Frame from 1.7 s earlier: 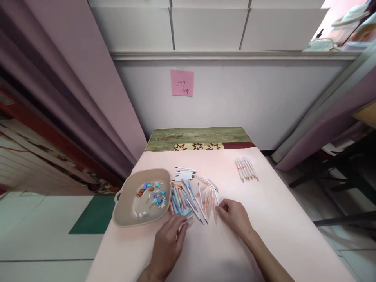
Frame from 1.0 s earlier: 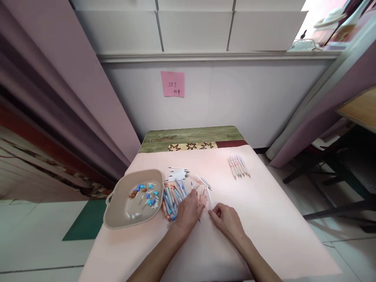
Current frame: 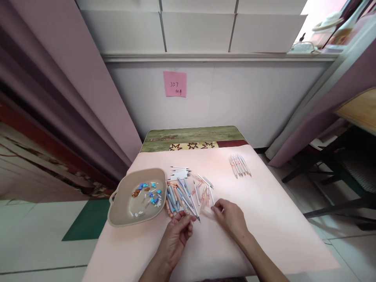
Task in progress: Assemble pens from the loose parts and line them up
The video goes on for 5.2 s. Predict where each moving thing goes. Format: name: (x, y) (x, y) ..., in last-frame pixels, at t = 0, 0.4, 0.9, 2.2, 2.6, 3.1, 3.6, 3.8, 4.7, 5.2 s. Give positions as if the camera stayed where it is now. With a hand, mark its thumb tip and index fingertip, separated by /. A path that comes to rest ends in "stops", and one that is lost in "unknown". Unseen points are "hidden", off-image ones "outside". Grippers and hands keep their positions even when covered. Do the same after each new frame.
white pen refill: (212, 197) (212, 195) (205, 201) (107, 223) (101, 230) (111, 226) (108, 228) (108, 227) (105, 227) (122, 218)
translucent peach pen top: (189, 217) (192, 203) (190, 196) (92, 229) (86, 238) (93, 234) (94, 232) (94, 233) (90, 234) (103, 224)
left hand: (192, 216)/(188, 214) (192, 204)/(192, 201) (190, 196)/(190, 195) (98, 230)/(100, 221) (94, 237)/(94, 231) (105, 231)/(105, 227) (101, 230)/(101, 228) (102, 231)/(101, 229) (101, 230)/(99, 228) (117, 220)/(116, 219)
right hand: (216, 207)/(216, 210) (216, 199)/(217, 203) (214, 208)/(212, 210) (156, 200)/(154, 200) (147, 206)/(144, 207) (146, 200)/(144, 200) (149, 195)/(148, 198) (150, 191)/(150, 193) (141, 198)/(143, 198) (138, 202)/(141, 206)

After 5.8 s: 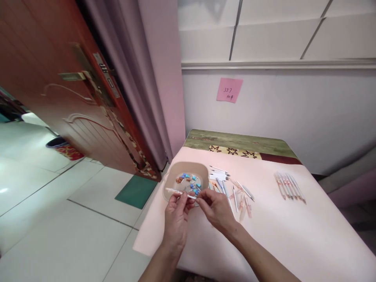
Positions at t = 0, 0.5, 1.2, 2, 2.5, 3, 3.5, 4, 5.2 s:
white pen refill: (189, 196) (195, 199) (184, 187) hidden hidden hidden hidden hidden hidden
translucent peach pen top: (174, 191) (180, 193) (159, 196) (154, 198) (154, 197) (157, 198) (161, 197) (162, 197) (166, 196)
left hand: (188, 193)/(185, 194) (194, 195)/(190, 196) (162, 196)/(164, 193) (156, 199)/(158, 196) (157, 199)/(159, 195) (160, 199)/(161, 196) (164, 198)/(165, 196) (165, 198)/(165, 196) (170, 197)/(171, 195)
right hand: (199, 199)/(198, 203) (205, 202)/(206, 207) (197, 179)/(195, 180) (180, 194)/(181, 191) (196, 175)/(196, 175) (191, 176)/(193, 174) unknown

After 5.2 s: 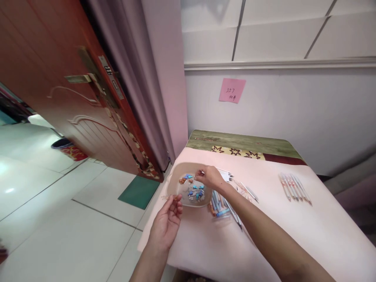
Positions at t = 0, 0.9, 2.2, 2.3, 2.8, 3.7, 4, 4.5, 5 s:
white pen refill: hidden hidden hidden hidden (297, 253) (280, 257) (268, 253) (244, 211) (246, 221)
translucent peach pen top: (170, 197) (233, 202) (261, 225) (260, 226) (260, 232) (241, 237) (243, 239) (227, 207) (231, 211)
translucent pale pink pen barrel: hidden hidden hidden hidden hidden hidden hidden (256, 237) (251, 230)
small pen clicker piece: (196, 175) (245, 205) (277, 233) (277, 235) hidden hidden hidden hidden hidden
left hand: (174, 198)/(175, 196) (236, 202)/(237, 203) (266, 226)/(265, 228) (266, 227)/(265, 229) (266, 238)/(262, 239) (244, 238)/(246, 237) (246, 241)/(248, 240) (232, 209)/(233, 209) (235, 213)/(235, 210)
right hand: (197, 177)/(197, 178) (250, 207)/(247, 206) (284, 239)/(279, 236) (283, 241)/(278, 238) (292, 246)/(278, 232) (277, 259)/(268, 251) (267, 259)/(259, 248) (269, 239)/(266, 236) (259, 238)/(260, 240)

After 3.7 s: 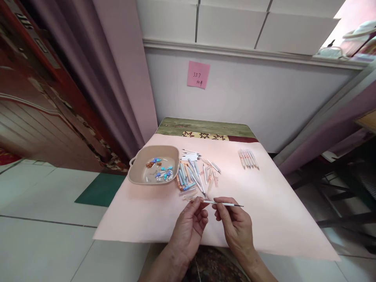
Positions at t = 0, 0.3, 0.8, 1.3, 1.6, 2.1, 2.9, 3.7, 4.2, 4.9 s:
white pen refill: (223, 204) (216, 206) (202, 180) (204, 188) (204, 187) (207, 187) (206, 189) (218, 200) stops
translucent peach pen top: (197, 200) (198, 201) (187, 179) (192, 183) (192, 181) (194, 181) (195, 184) (205, 191) (207, 193) (205, 191)
translucent pale pink pen barrel: hidden hidden (212, 200) (210, 197) (221, 192) (232, 199) (227, 200) (226, 205) (228, 206) (226, 203)
left hand: (199, 199)/(201, 199) (201, 202)/(202, 201) (192, 180)/(192, 179) (195, 184)/(195, 181) (196, 183)/(195, 180) (198, 184)/(197, 182) (200, 186)/(199, 184) (213, 194)/(212, 194) (215, 196)/(214, 198) (214, 194)/(215, 194)
right hand: (220, 205)/(215, 202) (214, 208)/(209, 203) (221, 198)/(220, 197) (216, 201)/(217, 203) (225, 197)/(226, 200) (235, 201)/(234, 203) (226, 202)/(225, 201) (227, 208)/(226, 204) stops

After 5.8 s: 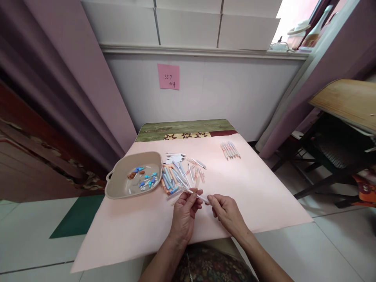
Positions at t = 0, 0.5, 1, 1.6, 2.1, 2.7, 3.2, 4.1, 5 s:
white pen refill: (200, 197) (199, 195) (198, 187) (197, 192) (205, 192) (209, 195) (199, 201) (188, 196) (185, 190)
translucent peach pen top: (189, 190) (183, 191) (178, 189) (182, 188) (182, 187) (167, 192) (182, 196) (176, 197) (170, 192)
translucent pale pink pen barrel: (205, 201) (206, 197) (218, 185) (213, 189) (210, 191) (210, 191) (210, 191) (211, 193) (206, 195)
left hand: (197, 193)/(196, 190) (188, 191)/(187, 190) (183, 187)/(182, 187) (188, 187)/(186, 187) (191, 190)/(189, 189) (175, 193)/(174, 192) (184, 196)/(185, 194) (182, 197)/(183, 195) (178, 192)/(178, 190)
right hand: (210, 196)/(208, 210) (203, 200)/(207, 201) (220, 187)/(219, 192) (207, 196)/(203, 190) (211, 198)/(210, 199) (216, 199)/(213, 199) (210, 205)/(210, 209) (214, 194)/(214, 195) (210, 198)/(207, 194)

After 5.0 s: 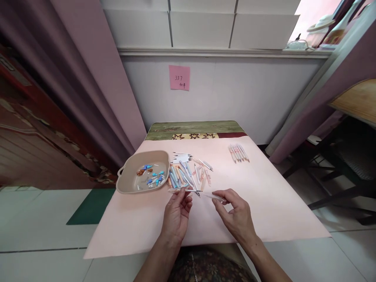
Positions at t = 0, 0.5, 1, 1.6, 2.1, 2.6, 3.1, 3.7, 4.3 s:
white pen refill: (192, 190) (193, 190) (199, 174) (201, 165) hidden hidden hidden hidden hidden
translucent peach pen top: (177, 190) (178, 189) (186, 172) (189, 161) (184, 159) (189, 159) (193, 160) (194, 167) (187, 167)
translucent pale pink pen barrel: (213, 197) (214, 192) (213, 177) (206, 166) (202, 166) (202, 167) (205, 168) (206, 172) (204, 171)
left hand: (184, 191)/(185, 189) (186, 188)/(186, 187) (193, 172)/(193, 172) (198, 161)/(195, 164) (194, 159)/(193, 163) (197, 160)/(197, 163) (200, 161)/(199, 165) (200, 166)/(198, 170) (195, 165)/(193, 169)
right hand: (216, 200)/(213, 196) (217, 195)/(214, 192) (215, 179)/(212, 175) (209, 165)/(210, 171) (203, 167)/(205, 167) (205, 167)/(206, 177) (208, 165)/(206, 179) (208, 173)/(210, 177) (205, 172)/(207, 170)

